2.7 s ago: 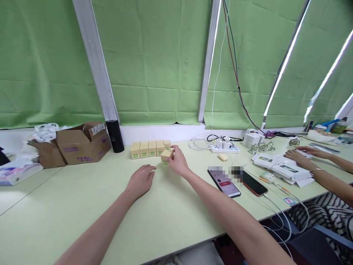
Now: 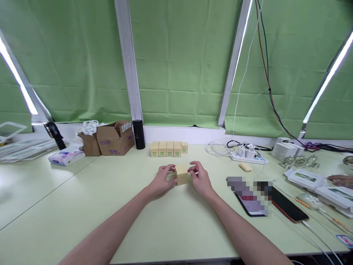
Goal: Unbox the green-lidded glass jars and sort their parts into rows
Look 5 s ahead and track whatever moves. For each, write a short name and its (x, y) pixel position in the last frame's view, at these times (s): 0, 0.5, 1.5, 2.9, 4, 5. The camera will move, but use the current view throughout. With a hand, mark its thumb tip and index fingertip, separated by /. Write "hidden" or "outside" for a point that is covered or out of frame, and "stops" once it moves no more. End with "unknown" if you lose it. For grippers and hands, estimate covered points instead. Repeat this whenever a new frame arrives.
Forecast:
left hand: (177, 180)/(176, 167) (180, 178)/(176, 169) (178, 173)/(179, 173) (179, 179)/(180, 170) (178, 179)/(180, 165) (178, 178)/(179, 161)
right hand: (192, 171)/(190, 165) (193, 169)/(192, 163) (187, 177)/(186, 166) (191, 172)/(190, 165) stops

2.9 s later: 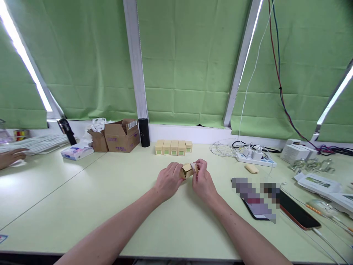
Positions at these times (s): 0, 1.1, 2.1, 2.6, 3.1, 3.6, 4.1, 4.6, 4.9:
small yellow carton with green label: (186, 171) (186, 169) (185, 168) (183, 169) (185, 171) (185, 171) (183, 169) (177, 160) (177, 160)
green jar lid with white insert: hidden (184, 169) (184, 169) (184, 169) (187, 171) (188, 170) (192, 168) (199, 165) (198, 167)
small clear glass jar: hidden hidden hidden hidden hidden hidden (188, 169) (197, 168) (197, 171)
left hand: (183, 177)/(183, 168) (182, 177)/(184, 164) (182, 176)/(183, 160) (182, 176)/(183, 160) (183, 179)/(186, 163) (182, 177)/(188, 163) (180, 176)/(185, 161) (176, 169)/(175, 152) (176, 163)/(171, 151)
right hand: (195, 171)/(194, 164) (196, 170)/(190, 164) (195, 172)/(190, 167) (194, 178)/(188, 169) (191, 173)/(190, 174) (192, 171)/(191, 174) (196, 164)/(196, 167) (204, 159)/(203, 162) (202, 162)/(201, 165)

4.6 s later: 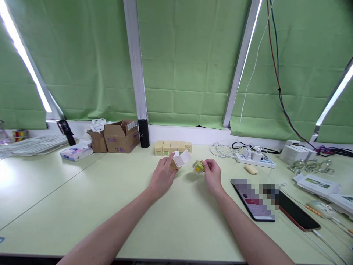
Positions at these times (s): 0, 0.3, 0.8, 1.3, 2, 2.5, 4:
small yellow carton with green label: (177, 161) (177, 161) (175, 162) (175, 163) (182, 166) stops
green jar lid with white insert: (199, 166) (198, 168) (196, 171) (194, 172) (196, 175) hidden hidden
small clear glass jar: (197, 169) (197, 172) (195, 176) (194, 177) hidden hidden hidden
left hand: (175, 170)/(174, 153) (175, 164)/(171, 152) (169, 159)/(171, 156) (170, 162)/(173, 159) (177, 162)/(179, 159) (177, 163)/(179, 158) (183, 173)/(183, 159)
right hand: (203, 160)/(203, 163) (201, 163)/(201, 166) (199, 166)/(198, 169) (197, 167)/(195, 165) (186, 171)/(185, 167) (188, 168)/(187, 163) (186, 169)/(187, 164)

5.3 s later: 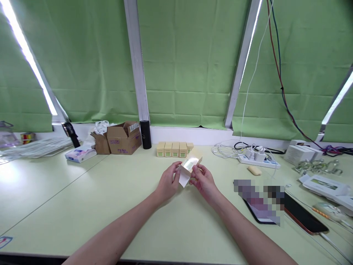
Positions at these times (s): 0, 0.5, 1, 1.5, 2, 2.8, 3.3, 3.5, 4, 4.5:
small yellow carton with green label: (188, 169) (190, 166) (189, 169) (191, 168) (184, 162) (172, 155) (148, 159) (145, 163) stops
left hand: (181, 170)/(184, 164) (188, 174)/(186, 165) (183, 167)/(185, 173) (184, 170)/(187, 174) (178, 163)/(176, 167) (164, 159)/(167, 157) (143, 158)/(142, 162) (141, 161)/(139, 164) (142, 162)/(139, 168) (140, 156)/(135, 157)
right hand: (193, 165)/(194, 166) (192, 166)/(190, 168) (191, 167)/(191, 168) (192, 167)/(193, 167) (186, 173)/(190, 169) (181, 186)/(183, 188) (182, 186)/(183, 188) (182, 187)/(183, 188) (188, 175)/(189, 178) (202, 182)/(201, 169)

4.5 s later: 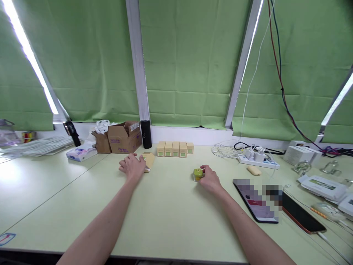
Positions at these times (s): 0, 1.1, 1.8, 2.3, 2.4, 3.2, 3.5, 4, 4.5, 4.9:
green jar lid with white insert: (198, 172) (198, 167) (192, 167) (186, 168) (185, 169) (187, 171) (187, 172) (186, 171) (178, 161) (173, 163)
small clear glass jar: (197, 177) (198, 171) (193, 170) (191, 170) (190, 171) (189, 172) (189, 173) (188, 172) (188, 171) (192, 169)
left hand: (141, 156)/(136, 157) (174, 171)/(178, 169) (189, 166)/(190, 167) (184, 167)/(184, 167) (183, 167)/(183, 167) (182, 169)/(183, 169) (182, 170)/(183, 171) (182, 169)/(183, 170) (175, 159)/(173, 162) (170, 160)/(169, 164)
right hand: (201, 182)/(201, 169) (203, 162)/(198, 166) (197, 165)/(198, 165) (187, 176)/(196, 162) (186, 179)/(194, 162) (188, 177)/(192, 164) (189, 178)/(191, 165) (190, 178)/(191, 165) (192, 177)/(193, 163) (194, 175)/(195, 162)

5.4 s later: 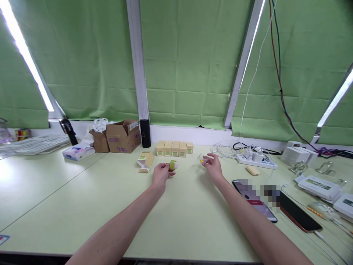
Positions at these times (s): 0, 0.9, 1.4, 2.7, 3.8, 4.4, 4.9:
green jar lid with white insert: (173, 166) (176, 166) (182, 171) (192, 167) (189, 169) stops
left hand: (171, 162)/(169, 166) (174, 165)/(173, 167) (181, 171)/(180, 172) (180, 164)/(178, 167) (189, 170)/(187, 165) (187, 170)/(187, 166) (186, 171)/(188, 167)
right hand: (201, 161)/(207, 156) (204, 164)/(203, 153) (192, 175)/(181, 169) (194, 166)/(196, 165) (188, 173)/(191, 165) (190, 175)/(186, 167) (189, 175)/(186, 168)

